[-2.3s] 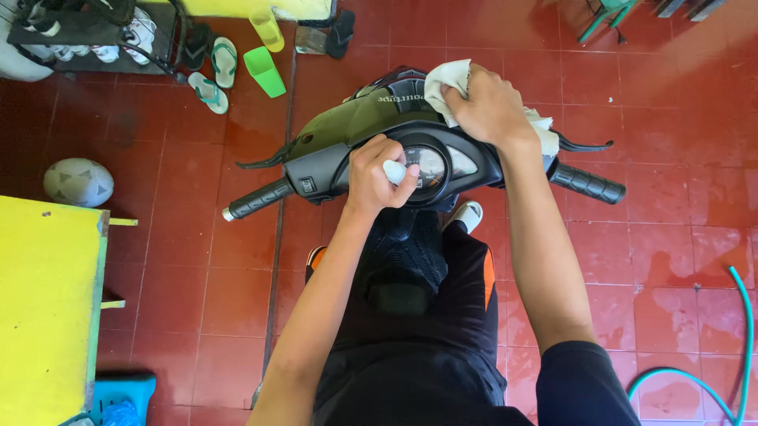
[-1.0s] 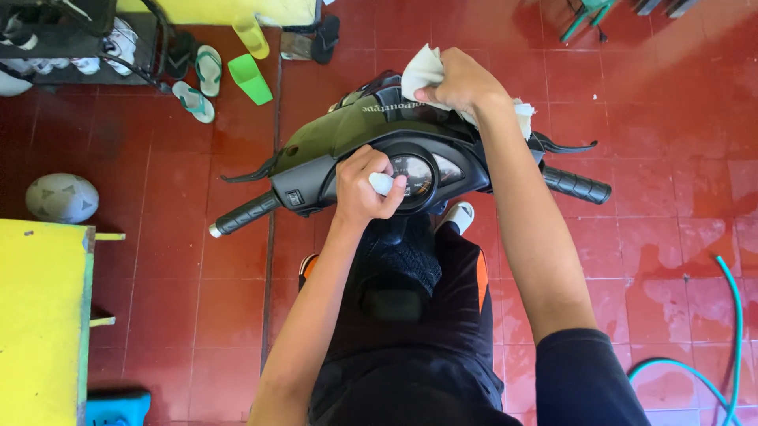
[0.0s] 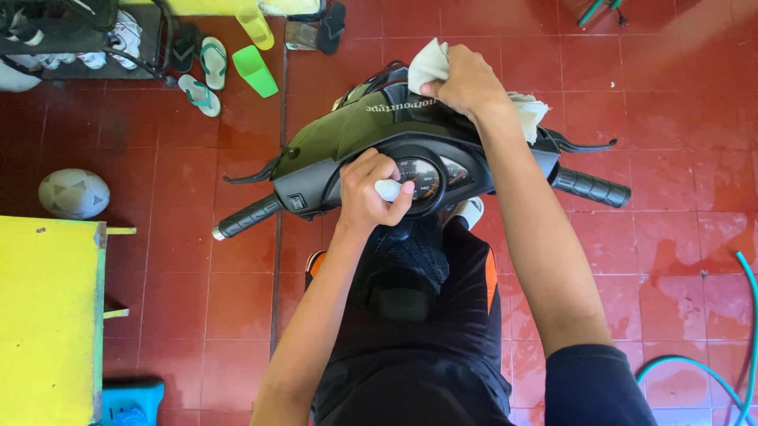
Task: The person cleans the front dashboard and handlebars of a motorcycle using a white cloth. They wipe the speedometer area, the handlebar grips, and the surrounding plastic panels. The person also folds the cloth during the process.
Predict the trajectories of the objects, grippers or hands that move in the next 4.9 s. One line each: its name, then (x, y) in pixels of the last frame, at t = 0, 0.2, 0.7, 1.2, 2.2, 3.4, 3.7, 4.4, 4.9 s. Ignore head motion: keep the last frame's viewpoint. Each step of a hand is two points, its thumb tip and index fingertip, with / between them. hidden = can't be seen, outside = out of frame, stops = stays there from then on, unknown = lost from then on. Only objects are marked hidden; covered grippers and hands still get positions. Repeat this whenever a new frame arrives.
white cleaning cloth: (462, 85) (460, 85) (472, 80) (395, 85) (430, 68) (495, 264) (437, 224) (488, 204) (452, 261)
small white spray bottle: (388, 189) (388, 189) (391, 189) (394, 191) (394, 185) (386, 193) (381, 205) (392, 209) (393, 215)
left hand: (414, 180)/(393, 186) (412, 179)/(392, 185) (414, 182)/(394, 187) (414, 184)/(397, 183) (412, 179)/(394, 180) (412, 190)/(390, 195) (410, 200)/(393, 200) (417, 210)/(395, 197) (414, 225)/(394, 201)
right hand: (427, 93)/(444, 67) (429, 92)/(444, 67) (436, 75)/(448, 56) (387, 96)/(404, 79) (425, 73)/(437, 66) (496, 252)/(500, 245) (430, 236)/(431, 216) (474, 210)/(485, 184) (453, 253)/(461, 241)

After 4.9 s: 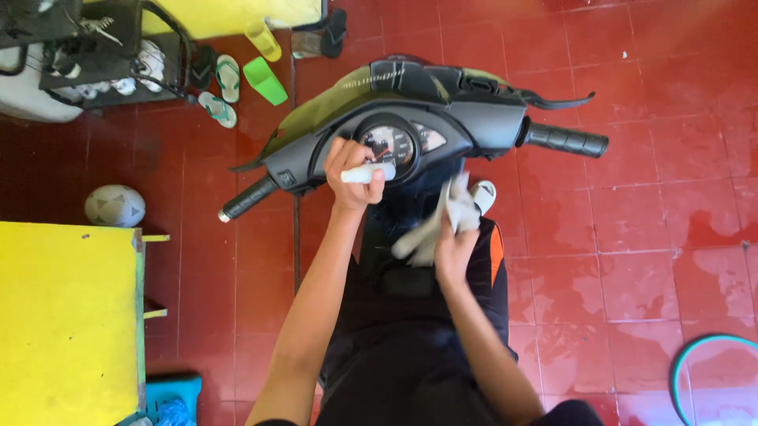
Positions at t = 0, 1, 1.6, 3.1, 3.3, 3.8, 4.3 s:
white cleaning cloth: (443, 220) (448, 114) (429, 219) (550, 124) (559, 125) (486, 217) (493, 173)
small white spray bottle: (368, 174) (368, 172) (372, 175) (457, 147) (462, 146) (490, 141) (493, 141)
left hand: (385, 177)/(372, 163) (385, 170)/(372, 163) (389, 175)/(375, 165) (489, 149)/(467, 145) (493, 147)/(473, 145) (518, 139)/(492, 138) (519, 138)/(491, 136)
right hand: (443, 213)/(451, 201) (439, 139)/(420, 113) (434, 221)/(424, 219) (521, 105)/(534, 120) (535, 106)/(567, 108) (519, 200)/(505, 199) (510, 156)/(509, 155)

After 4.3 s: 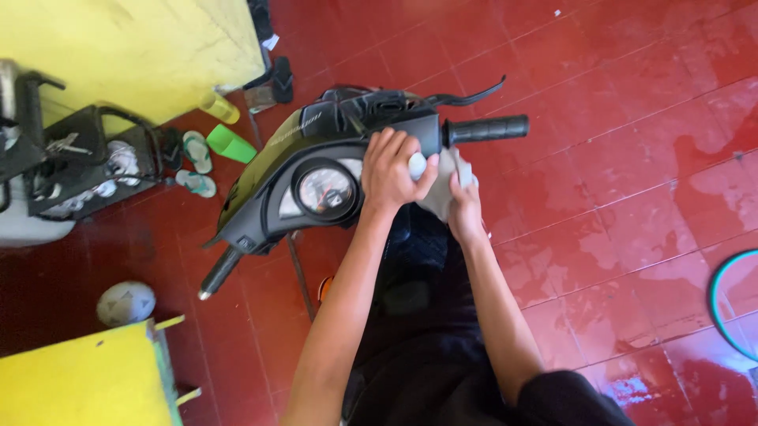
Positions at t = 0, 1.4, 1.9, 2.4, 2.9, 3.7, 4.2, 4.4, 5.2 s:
white cleaning cloth: (443, 183) (475, 78) (513, 70) (450, 123) (473, 157) (487, 179) (431, 171) (439, 190) (455, 191)
small white spray bottle: (417, 166) (413, 166) (414, 169) (416, 166) (417, 167) (415, 167) (416, 165) (416, 166) (391, 156)
left hand: (438, 157)/(415, 160) (430, 154)/(411, 158) (431, 154)/(411, 160) (436, 157)/(412, 160) (436, 157)/(412, 161) (435, 159)/(410, 162) (437, 156)/(413, 160) (438, 159)/(412, 162) (414, 143)/(405, 154)
right hand: (451, 164)/(454, 160) (474, 80)/(494, 86) (526, 57)/(520, 76) (450, 133)/(440, 124) (474, 153)/(470, 151) (541, 166)/(509, 158) (448, 139)/(441, 141) (446, 165)/(441, 169) (482, 164)/(477, 172)

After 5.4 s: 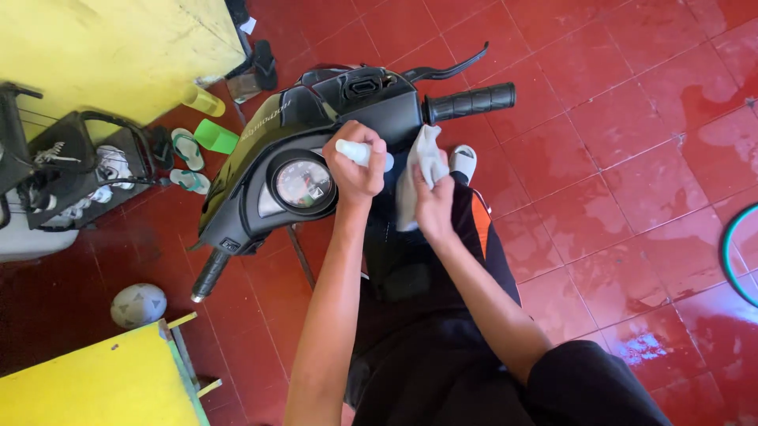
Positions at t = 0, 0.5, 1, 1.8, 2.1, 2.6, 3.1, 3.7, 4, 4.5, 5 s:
white cleaning cloth: (420, 173) (428, 238) (351, 234) (378, 248) (378, 204) (380, 227) (373, 201) (379, 180) (383, 182) (375, 249) (367, 264)
small white spray bottle: (362, 154) (316, 171) (315, 177) (318, 183) (317, 183) (319, 182) (323, 178) (327, 175) (327, 182) (316, 193) (335, 302)
left hand: (380, 137)/(378, 154) (339, 162)/(340, 170) (341, 171)/(330, 170) (341, 178)/(330, 175) (338, 176)/(327, 174) (340, 172)/(330, 169) (343, 170)/(331, 169) (347, 165)/(333, 169) (347, 174)/(333, 175) (337, 187)/(331, 190) (339, 301)/(370, 291)
right hand: (411, 163)/(414, 151) (434, 208)/(430, 220) (357, 216)/(356, 217) (376, 239)/(377, 249) (390, 191)/(379, 189) (394, 202)/(389, 211) (374, 178)/(374, 182) (362, 190)/(360, 192) (377, 169)/(373, 162) (375, 232)/(376, 233) (376, 243)/(367, 226)

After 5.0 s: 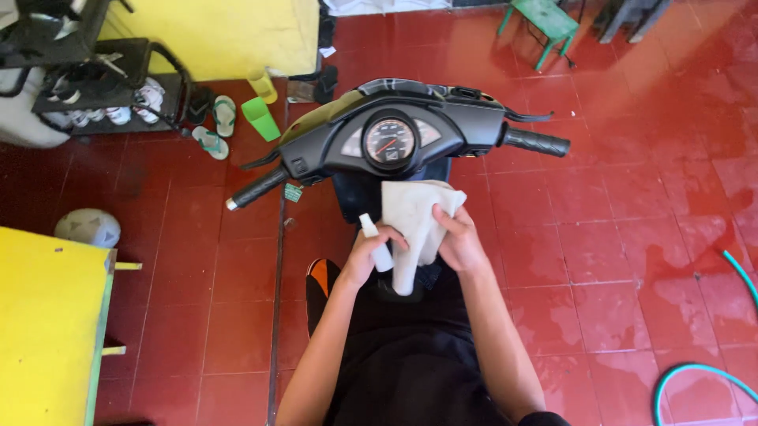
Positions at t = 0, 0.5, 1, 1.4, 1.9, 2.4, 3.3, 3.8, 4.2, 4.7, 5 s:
white cleaning cloth: (417, 222) (365, 241) (373, 234) (348, 214) (357, 206) (366, 199) (278, 153) (357, 172) (326, 185) (319, 156) (326, 166)
small white spray bottle: (375, 243) (351, 258) (394, 190) (395, 102) stops
left hand: (384, 240)/(408, 247) (360, 250)/(372, 230) (344, 230)/(361, 238) (334, 216)/(342, 210) (348, 165)/(355, 160) (353, 194)/(365, 190) (307, 149)/(278, 131) (376, 198)/(374, 175) (312, 166)/(299, 150) (345, 139)/(335, 126) (346, 156)/(338, 144)
right hand: (436, 205)/(431, 192) (390, 243)/(404, 211) (392, 207)/(387, 189) (384, 109)/(390, 82) stops

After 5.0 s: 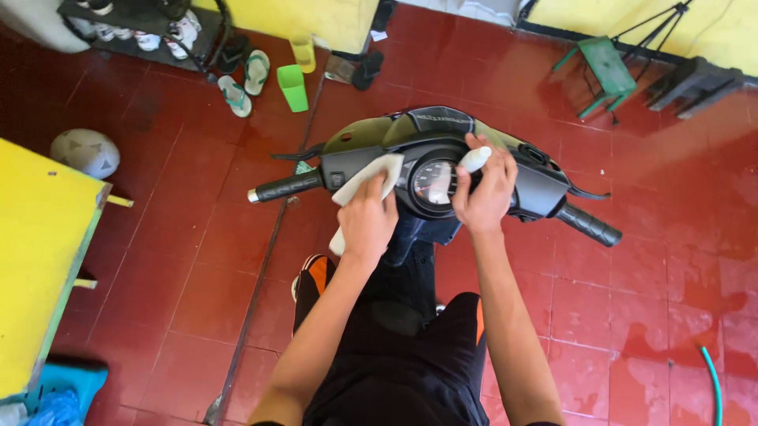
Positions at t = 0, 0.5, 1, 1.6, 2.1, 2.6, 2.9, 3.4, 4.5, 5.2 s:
white cleaning cloth: (365, 192) (380, 244) (392, 222) (371, 194) (386, 225) (337, 204) (373, 219) (364, 205) (408, 241) (424, 259)
left hand: (389, 188)/(385, 172) (363, 227)/(374, 227) (374, 211)/(388, 202) (414, 213)/(385, 190) (371, 217)/(389, 213) (319, 199)/(339, 187) (334, 210)/(352, 203) (352, 192)/(342, 188) (388, 225)/(392, 224) (411, 237)/(427, 244)

